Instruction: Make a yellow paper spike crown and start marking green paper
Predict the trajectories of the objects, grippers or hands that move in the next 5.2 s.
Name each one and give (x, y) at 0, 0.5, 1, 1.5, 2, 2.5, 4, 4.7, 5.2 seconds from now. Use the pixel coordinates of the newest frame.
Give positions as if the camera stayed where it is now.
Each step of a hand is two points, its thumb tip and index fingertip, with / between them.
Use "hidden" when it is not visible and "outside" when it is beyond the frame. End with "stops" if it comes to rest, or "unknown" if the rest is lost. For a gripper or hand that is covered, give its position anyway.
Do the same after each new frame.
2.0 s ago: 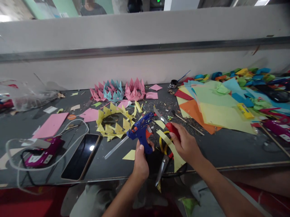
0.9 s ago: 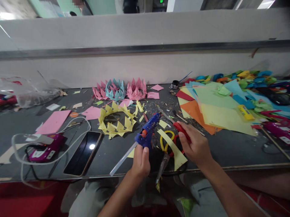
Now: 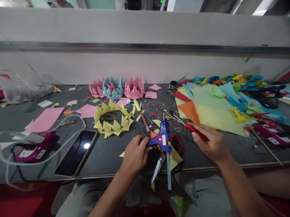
blue hot glue gun: (162, 138) (164, 140) (165, 141) (164, 141) (164, 142) (163, 141) (148, 138) stops
red utility knife: (191, 128) (192, 131) (194, 128) (195, 130) (192, 129) (196, 122) (164, 157) (166, 153) (169, 153)
left hand: (148, 146)/(149, 140) (147, 146)/(149, 140) (147, 146)/(150, 140) (149, 146)/(151, 140) (150, 147)/(152, 141) (150, 147)/(152, 140) (141, 143)/(145, 144) (137, 143)/(138, 151) (141, 189)/(148, 184)
right hand: (192, 133)/(187, 125) (193, 135)/(187, 126) (193, 130)/(188, 123) (195, 133)/(190, 125) (194, 132)/(190, 124) (195, 124)/(193, 119) (167, 159)/(162, 151) (169, 156)/(165, 147) (171, 155)/(168, 146)

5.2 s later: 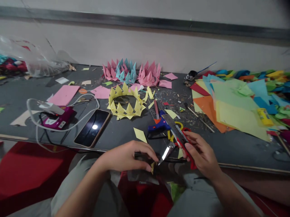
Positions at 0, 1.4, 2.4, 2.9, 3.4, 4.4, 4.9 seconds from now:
blue hot glue gun: (160, 124) (160, 124) (160, 124) (160, 124) (160, 124) (163, 121) (165, 109)
red utility knife: (183, 140) (190, 139) (176, 142) (189, 140) (211, 118) (215, 122) (222, 123)
left hand: (154, 166)/(160, 163) (147, 160)/(144, 168) (140, 139)/(140, 144) (138, 131)/(137, 139) (140, 130)/(136, 142) (157, 130)/(155, 125) (159, 121)/(156, 118)
right hand: (186, 142)/(181, 134) (191, 141)/(189, 132) (180, 147)/(175, 137) (186, 144)/(184, 135) (208, 123)/(208, 117) (217, 121)/(214, 122) (194, 135)/(192, 139)

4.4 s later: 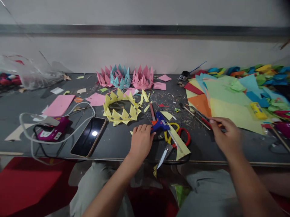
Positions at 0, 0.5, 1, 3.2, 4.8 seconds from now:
blue hot glue gun: (159, 124) (160, 113) (167, 111) (202, 83) (197, 90)
red utility knife: (208, 121) (215, 122) (215, 122) hidden hidden
left hand: (154, 133)/(152, 128) (154, 124)/(152, 122) (162, 126)/(158, 123) (177, 88)/(174, 89) (175, 90)/(171, 88)
right hand: (211, 121)/(208, 121) (189, 136)/(188, 140) (165, 136)/(160, 131) (197, 85)/(196, 85) (195, 93)/(195, 91)

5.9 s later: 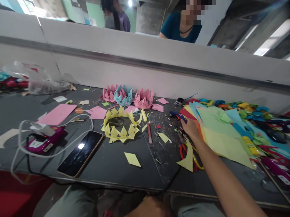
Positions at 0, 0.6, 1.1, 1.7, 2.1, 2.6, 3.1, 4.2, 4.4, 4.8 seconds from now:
blue hot glue gun: (179, 116) (179, 116) (179, 116) (180, 113) (181, 109) (182, 110) (176, 116) (180, 120) stops
red utility knife: hidden hidden hidden hidden hidden hidden hidden (201, 151) (204, 154) (209, 155)
left hand: outside outside outside (159, 192)/(161, 193) (160, 195)/(162, 193) outside (163, 214)/(159, 216) outside (155, 211)/(151, 211) (146, 185)/(142, 160)
right hand: (181, 119)/(183, 118) (192, 136)/(193, 133) (192, 127)/(192, 128) (181, 116)/(183, 114) (182, 114)/(185, 112) (181, 116)/(185, 115) (178, 121)/(181, 120) (197, 148)/(194, 147) (204, 161)/(201, 159) (208, 158)/(205, 158)

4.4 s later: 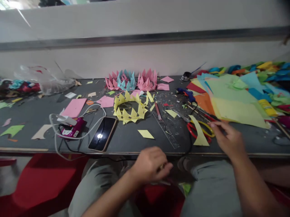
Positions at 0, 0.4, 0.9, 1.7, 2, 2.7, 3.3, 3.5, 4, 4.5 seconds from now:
red utility knife: (210, 119) (214, 119) (216, 121) stops
yellow paper spike crown: (130, 108) (130, 108) (130, 108) (130, 108) (130, 108) (131, 109) (135, 116) (136, 117) (134, 116) (133, 121)
yellow diamond paper piece: (146, 134) (144, 133) (159, 147) (150, 127) (153, 124) (151, 128) (155, 131) stops
long yellow paper offcut: (199, 133) (199, 133) (198, 126) (168, 113) (174, 122) stops
left hand: (169, 164)/(165, 166) (159, 151)/(153, 133) (160, 157)/(169, 153) (149, 124)/(148, 128) (152, 122)/(152, 125) (143, 118)/(145, 120) (149, 129)/(151, 131) (151, 129)/(153, 130) (129, 118)/(132, 118) (135, 121)/(138, 128)
right hand: (210, 125)/(208, 124) (215, 123)/(212, 123) (196, 128)/(194, 125) (161, 119)/(159, 119) (157, 126)/(155, 127) (155, 132)/(153, 131) (148, 115)/(151, 116) (151, 113)/(152, 117) (153, 111)/(152, 114) (154, 117)/(150, 114)

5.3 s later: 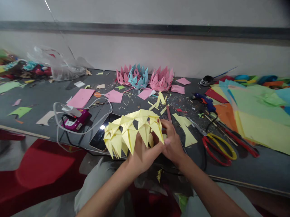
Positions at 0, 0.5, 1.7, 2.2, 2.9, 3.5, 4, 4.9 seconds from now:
blue hot glue gun: (205, 101) (205, 101) hidden (234, 100) (230, 112) (217, 118) (204, 122) (200, 125)
yellow paper spike crown: (134, 131) (139, 122) (153, 111) (151, 112) (156, 113) (160, 117) (158, 116) (157, 117)
left hand: (165, 138)/(162, 129) (159, 126)/(159, 120) (160, 123)/(160, 121) (160, 131)/(160, 122) (169, 129)/(165, 123) (168, 131)/(167, 115) (165, 128)/(162, 123) (170, 125)/(171, 125)
right hand: (155, 136)/(157, 121) (154, 130)/(154, 119) unknown

